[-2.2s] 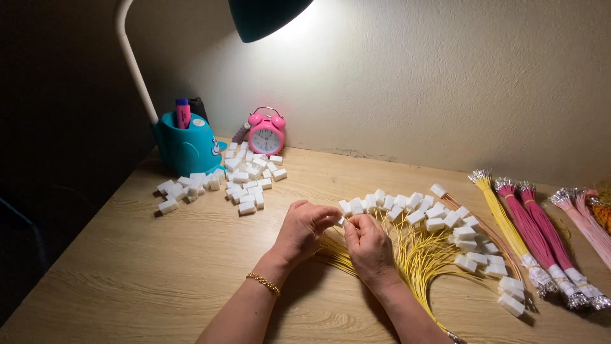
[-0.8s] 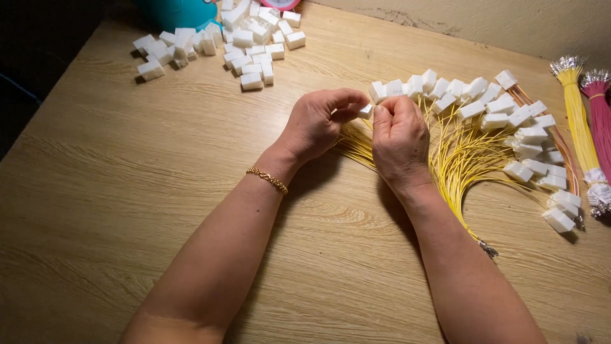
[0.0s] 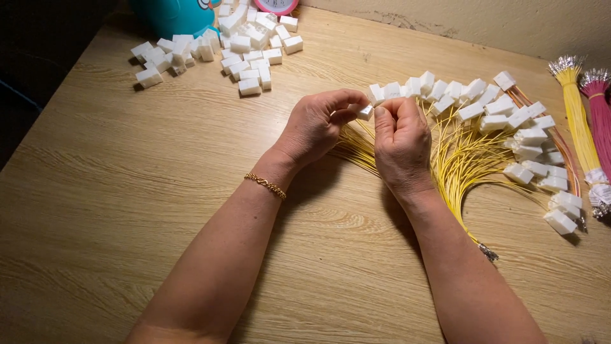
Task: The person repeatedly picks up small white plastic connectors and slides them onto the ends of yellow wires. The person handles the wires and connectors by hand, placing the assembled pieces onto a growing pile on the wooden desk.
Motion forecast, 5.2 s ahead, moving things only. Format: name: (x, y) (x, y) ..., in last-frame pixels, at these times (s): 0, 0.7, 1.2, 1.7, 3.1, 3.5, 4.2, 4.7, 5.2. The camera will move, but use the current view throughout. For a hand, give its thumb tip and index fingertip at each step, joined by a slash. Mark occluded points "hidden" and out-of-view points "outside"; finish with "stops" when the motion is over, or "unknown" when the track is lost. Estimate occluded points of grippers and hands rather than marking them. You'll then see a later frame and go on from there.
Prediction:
white plastic connector: (366, 112) (368, 117) (369, 110) (368, 109) (388, 93) stops
yellow wire with metal tip: hidden hidden hidden hidden hidden (361, 126) (362, 126) (365, 118) (386, 107)
left hand: (358, 113)/(370, 101) (362, 117)/(369, 108) (362, 114)/(368, 102) (362, 111)/(369, 98) (343, 105)/(351, 86) (342, 97)/(350, 86) (353, 115)/(353, 111) (352, 103)/(358, 102) (346, 117)/(358, 109)
right hand: (383, 107)/(381, 112) (383, 110)/(381, 118) (386, 102)/(381, 111) (380, 104)/(379, 112) (379, 112)/(378, 110) (370, 133)/(375, 138) (370, 131)/(376, 139) (372, 122)/(375, 126) (389, 112)/(383, 114)

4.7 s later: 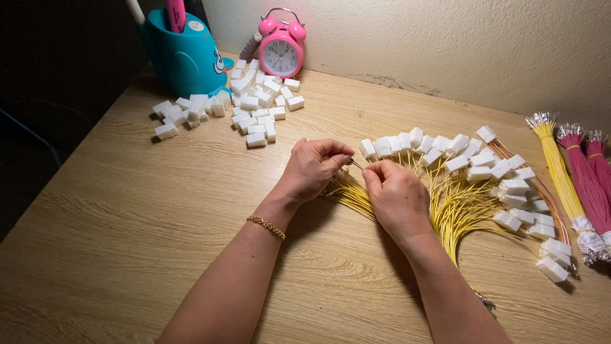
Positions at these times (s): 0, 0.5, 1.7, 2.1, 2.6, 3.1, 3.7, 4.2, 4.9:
white plastic connector: (296, 102) (296, 102) (296, 102) (296, 102) (296, 102) (308, 112) (324, 126) (315, 127) (321, 128)
yellow wire with metal tip: (360, 167) (379, 159) (367, 157) (384, 129) (362, 137) stops
bunch of yellow wires: (356, 199) (356, 199) (372, 206) (378, 207) (356, 183) stops
left hand: (349, 154)/(354, 154) (343, 167)/(354, 159) (360, 187)/(357, 179) (341, 205)/(334, 202) (329, 162)/(327, 162) (301, 112)/(293, 101) (321, 121)/(324, 111) (319, 130)/(320, 108) (324, 136)/(325, 114)
right hand: (366, 172)/(369, 175) (382, 163)/(377, 164) (373, 156)/(371, 167) (390, 132)/(386, 142) (365, 142)/(367, 145) (366, 139)/(367, 143) (362, 143)/(362, 146) (361, 143)/(361, 145) (363, 138)/(362, 141)

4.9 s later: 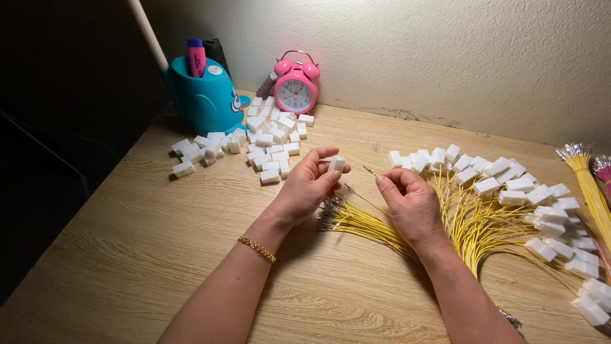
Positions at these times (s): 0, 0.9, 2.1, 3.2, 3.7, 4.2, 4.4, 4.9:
white plastic connector: (336, 165) (354, 179) (359, 184) (360, 184) (361, 184) (364, 187) (364, 186) hidden
yellow wire with metal tip: (374, 174) (370, 182) (367, 188) (367, 186) (368, 186) (369, 188) (368, 187) hidden
left hand: (339, 174)/(340, 151) (349, 181)/(353, 173) (355, 187)/(359, 178) (355, 185)/(359, 178) (357, 185)/(361, 179) (359, 189)/(361, 182) (359, 189)/(360, 183) (348, 179)/(356, 162)
right hand: (380, 177)/(378, 179) (375, 189)/(376, 192) (369, 186)/(371, 189) (368, 189)/(369, 193) (368, 188)/(372, 192) (371, 188)/(371, 191) (368, 187)/(369, 192) (422, 181)/(431, 173)

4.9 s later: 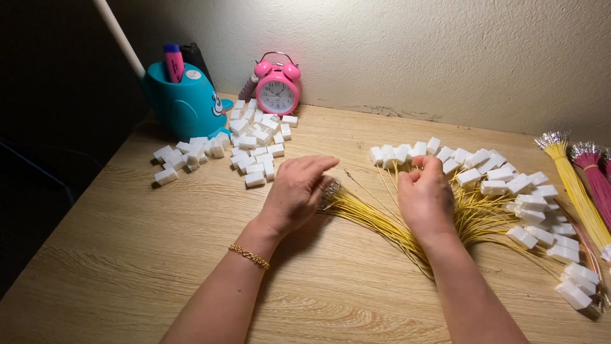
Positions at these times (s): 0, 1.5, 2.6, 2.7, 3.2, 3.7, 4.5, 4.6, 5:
white plastic connector: hidden hidden hidden (275, 171) (309, 156) (331, 154) (335, 164) stops
yellow wire with metal tip: (370, 196) (343, 190) (348, 185) (348, 184) (351, 178) (353, 176) (359, 173) stops
left hand: (332, 177)/(339, 160) (334, 187)/(336, 187) (277, 181)/(282, 164) (280, 184)/(286, 163) (315, 164)/(316, 139) (335, 157)/(327, 147) (334, 171)/(338, 150) (334, 172)/(338, 152) (335, 174)/(341, 155)
right hand: (405, 176)/(414, 167) (344, 195)/(349, 194) (352, 190)/(351, 193) (352, 190)/(351, 192) (357, 184)/(354, 186) (358, 180)/(355, 183) (363, 179)/(363, 182) stops

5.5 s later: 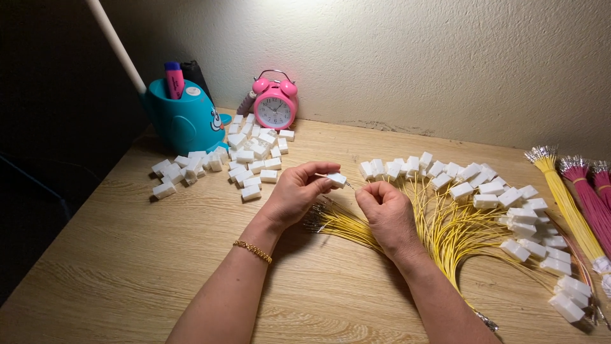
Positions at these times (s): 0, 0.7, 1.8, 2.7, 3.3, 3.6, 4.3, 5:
white plastic connector: (336, 179) (342, 188) (343, 192) (365, 174) (361, 172) stops
yellow wire with metal tip: (352, 187) (353, 193) (352, 197) (369, 186) (365, 194) (365, 194) (365, 194) (357, 190)
yellow wire with metal tip: hidden hidden hidden hidden hidden hidden (350, 192) (367, 180)
left hand: (332, 182)/(338, 165) (336, 188)/(348, 177) (336, 193)/(346, 185) (337, 192)/(347, 168) (332, 192)/(348, 175) (327, 189)/(348, 175) (327, 183)/(343, 164) (352, 219)/(343, 218)
right hand: (357, 195)/(358, 198) (357, 198)/(357, 199) (353, 198)/(356, 201) (376, 185)/(376, 185) (385, 200)/(399, 192) (395, 192)/(412, 170) (352, 198)/(353, 203) (367, 184)/(364, 196)

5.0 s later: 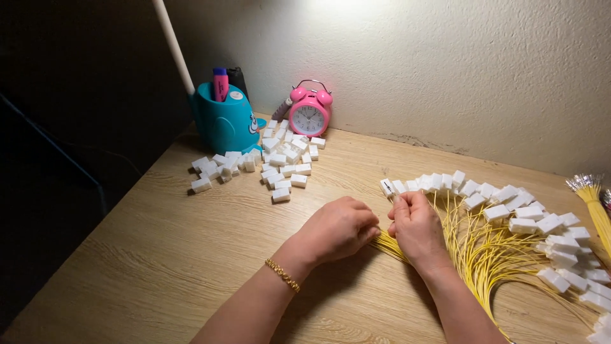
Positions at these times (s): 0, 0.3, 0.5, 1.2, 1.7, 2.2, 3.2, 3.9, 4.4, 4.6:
white plastic connector: (388, 187) (358, 199) (353, 206) (367, 194) (396, 186) stops
white plastic connector: (298, 181) (298, 181) (311, 179) (362, 173) (362, 193) (355, 187) (357, 184) (363, 188) (366, 192) (369, 196)
yellow wire with metal tip: (393, 200) (370, 211) (370, 219) (390, 208) (414, 195) hidden hidden hidden hidden hidden
yellow wire with metal tip: (396, 193) (366, 207) (366, 209) (379, 201) (409, 194) (382, 198) (380, 201) stops
bunch of yellow wires: (387, 244) (373, 264) (389, 245) stops
left hand: (378, 230)/(369, 229) (350, 244)/(347, 242) (308, 185)/(305, 182) (359, 168)/(362, 168) (362, 187)/(367, 186) (355, 190)/(361, 170) (351, 181)/(356, 174) (358, 188)/(363, 176) (361, 193)/(371, 182) (364, 197)/(373, 186)
right hand: (396, 197)/(391, 209) (367, 212)/(365, 223) (367, 212)/(363, 221) (383, 203)/(378, 210) (412, 199)/(408, 204) (387, 202)/(386, 206) stops

